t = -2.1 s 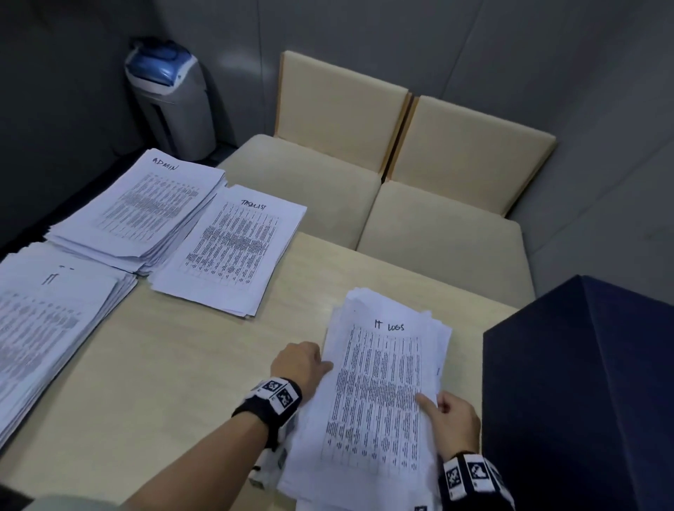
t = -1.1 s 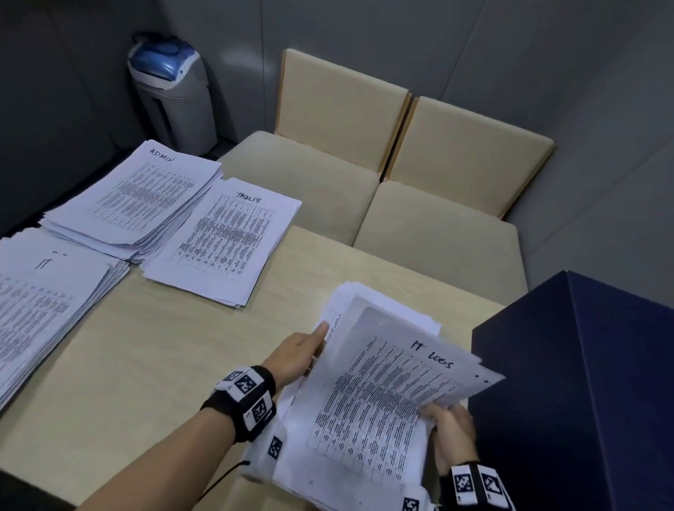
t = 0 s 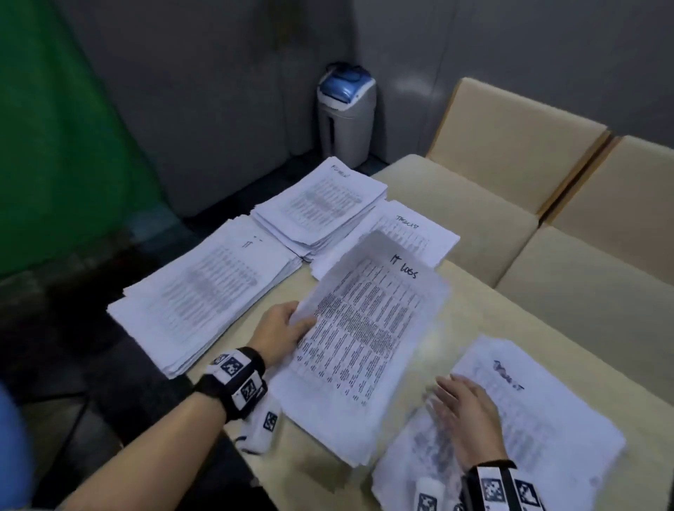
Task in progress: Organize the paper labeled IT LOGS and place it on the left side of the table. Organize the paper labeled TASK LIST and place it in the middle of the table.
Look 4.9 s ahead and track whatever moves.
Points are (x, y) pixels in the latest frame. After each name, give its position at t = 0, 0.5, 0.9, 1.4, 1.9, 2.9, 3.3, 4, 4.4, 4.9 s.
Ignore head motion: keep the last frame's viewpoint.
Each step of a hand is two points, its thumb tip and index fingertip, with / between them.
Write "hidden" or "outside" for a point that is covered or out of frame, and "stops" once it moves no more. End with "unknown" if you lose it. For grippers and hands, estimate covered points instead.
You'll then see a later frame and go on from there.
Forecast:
sheets labeled IT LOGS: (353, 335) (222, 286) (221, 272) stops
sheets labeled TASKLIST in black: (495, 437) (495, 437) (495, 437) (484, 453) (514, 481) (490, 506) (505, 499) (496, 498) (496, 496) (499, 501)
left hand: (316, 317)/(313, 322) (180, 269)/(174, 267) (315, 280)/(312, 281) (446, 407)/(432, 400) (458, 406)/(440, 406) (458, 400)/(444, 396) (448, 387)/(426, 384) (448, 398)/(432, 402) (466, 389)/(437, 398) (485, 399)/(460, 401)

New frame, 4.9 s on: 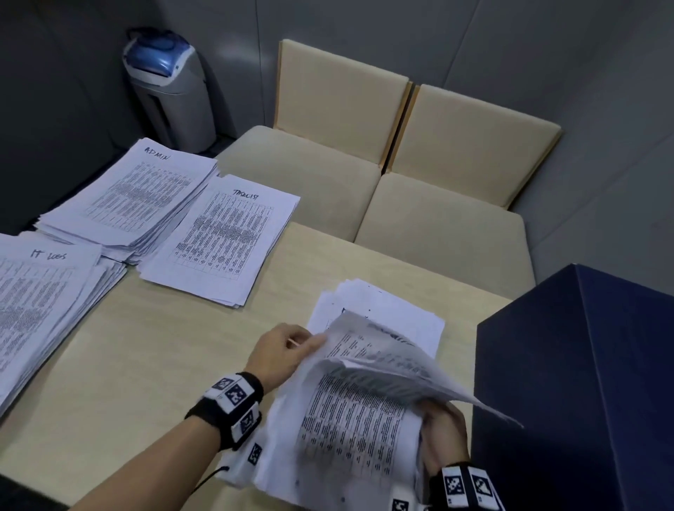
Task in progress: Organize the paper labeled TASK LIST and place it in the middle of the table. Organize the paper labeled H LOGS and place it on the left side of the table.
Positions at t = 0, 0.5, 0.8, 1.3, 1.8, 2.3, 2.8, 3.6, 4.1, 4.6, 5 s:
sheets labeled TASKLIST in black: (358, 416) (357, 424) (359, 424) (371, 425) (353, 328) (293, 206) (222, 238) (216, 236) stops
sheets labeled H LOGS: hidden hidden (356, 356) (356, 356) (356, 356) (356, 356) (356, 356) (356, 356) (358, 390) (382, 418) (364, 415)
left hand: (326, 337)/(313, 348) (320, 348)/(314, 361) (332, 347)/(322, 371) (343, 348)/(332, 362) (324, 300)/(318, 300) (214, 216)/(218, 211) (194, 215)/(181, 220) (308, 330)/(301, 326) (313, 356)/(297, 360) (286, 350)/(282, 357) (317, 343)/(307, 354)
right hand: (411, 410)/(412, 397) (410, 392)/(411, 386) (417, 415)/(424, 406) (430, 421)/(438, 414) (412, 321)/(426, 302) (321, 204)/(320, 209) (348, 290)/(358, 285) (404, 384)/(419, 386) (402, 378)/(420, 401) (441, 408)/(438, 404) (414, 398)/(418, 391)

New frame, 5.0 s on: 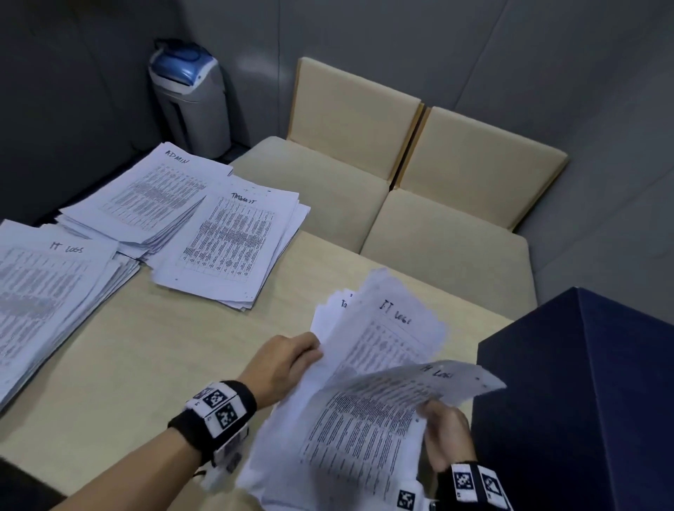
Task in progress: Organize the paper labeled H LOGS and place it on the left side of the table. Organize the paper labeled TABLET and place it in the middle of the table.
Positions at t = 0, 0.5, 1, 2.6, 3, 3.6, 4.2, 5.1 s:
sheets labeled H LOGS: (363, 424) (389, 415) (362, 421) (233, 280) (54, 325) (29, 325) stops
sheets labeled TASK LIST in red: hidden (341, 336) (382, 342) (341, 342) (341, 342) (341, 342) (366, 405) (365, 406)
left hand: (321, 348)/(311, 359) (303, 352)/(305, 343) (319, 348)/(316, 371) (181, 251)/(181, 256) outside (214, 303)/(211, 304) (297, 359)/(283, 361) (283, 384)/(303, 374)
right hand: (414, 411)/(417, 404) (434, 420)/(450, 419) (416, 410)/(415, 400) unknown

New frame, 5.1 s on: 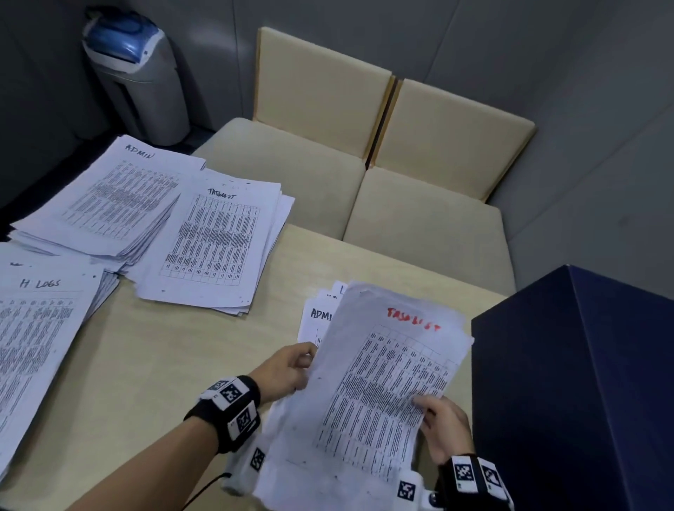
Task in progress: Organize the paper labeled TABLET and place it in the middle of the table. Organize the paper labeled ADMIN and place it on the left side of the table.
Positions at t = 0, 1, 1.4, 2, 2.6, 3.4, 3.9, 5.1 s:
sheets labeled TASK LIST in red: (381, 400) (373, 409) (316, 357) (260, 296) (220, 252) stops
sheets labeled ADMIN: (318, 327) (318, 327) (318, 327) (318, 327) (318, 327) (346, 413) stops
left hand: (295, 387)/(314, 375) (305, 328)/(290, 323) (268, 333)/(267, 343) unknown
right hand: (413, 405)/(413, 398) (409, 407)/(404, 398) (357, 340)/(363, 336) unknown

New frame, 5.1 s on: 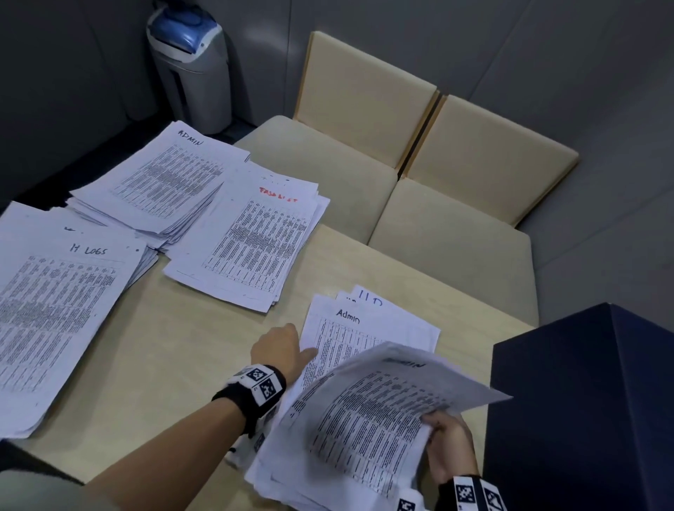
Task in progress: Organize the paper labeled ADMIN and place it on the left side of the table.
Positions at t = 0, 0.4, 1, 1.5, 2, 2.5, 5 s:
sheets labeled ADMIN: (371, 424) (364, 426) (368, 419) (377, 412) (364, 420) (373, 402) (363, 424)
left hand: (312, 344)/(292, 344) (304, 346)/(292, 351) (327, 371)/(335, 367) (324, 359)/(301, 338) (321, 338)/(310, 350) (325, 346)/(330, 340) (315, 359)/(337, 363)
right hand: (420, 419)/(422, 401) (418, 417)/(418, 405) (418, 409)/(414, 394) (423, 415)/(432, 406) (417, 411)/(416, 389) (422, 400)/(422, 395) (430, 401)/(419, 394)

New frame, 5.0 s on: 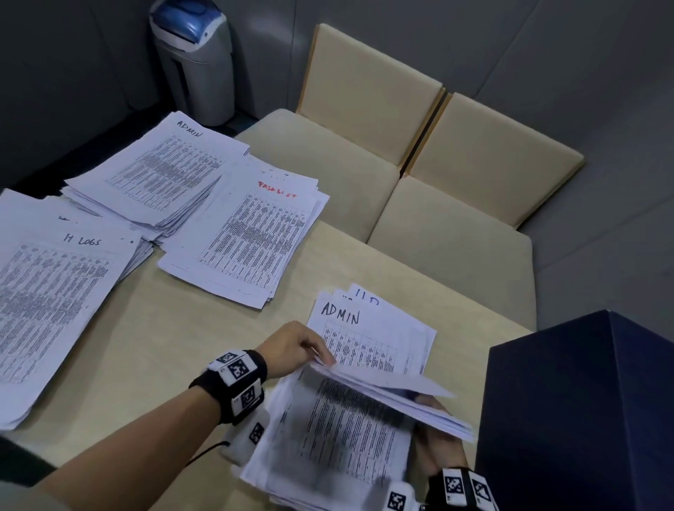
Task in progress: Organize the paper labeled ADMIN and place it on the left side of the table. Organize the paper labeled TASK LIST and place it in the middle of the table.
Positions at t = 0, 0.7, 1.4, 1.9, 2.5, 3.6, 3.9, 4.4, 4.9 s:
sheets labeled ADMIN: (353, 427) (358, 418) (370, 419) (362, 438) (380, 406) (341, 266) (252, 219) (155, 169) (155, 169)
left hand: (309, 358)/(330, 363) (309, 332)/(296, 341) (298, 327)/(299, 336) (317, 353)/(320, 355) (315, 388)/(330, 365) (251, 289)/(255, 277) unknown
right hand: (423, 403)/(413, 396) (420, 411)/(415, 397) (421, 415)/(421, 399) (415, 404)/(407, 405) (423, 397)/(421, 389) (360, 279)/(366, 278) unknown

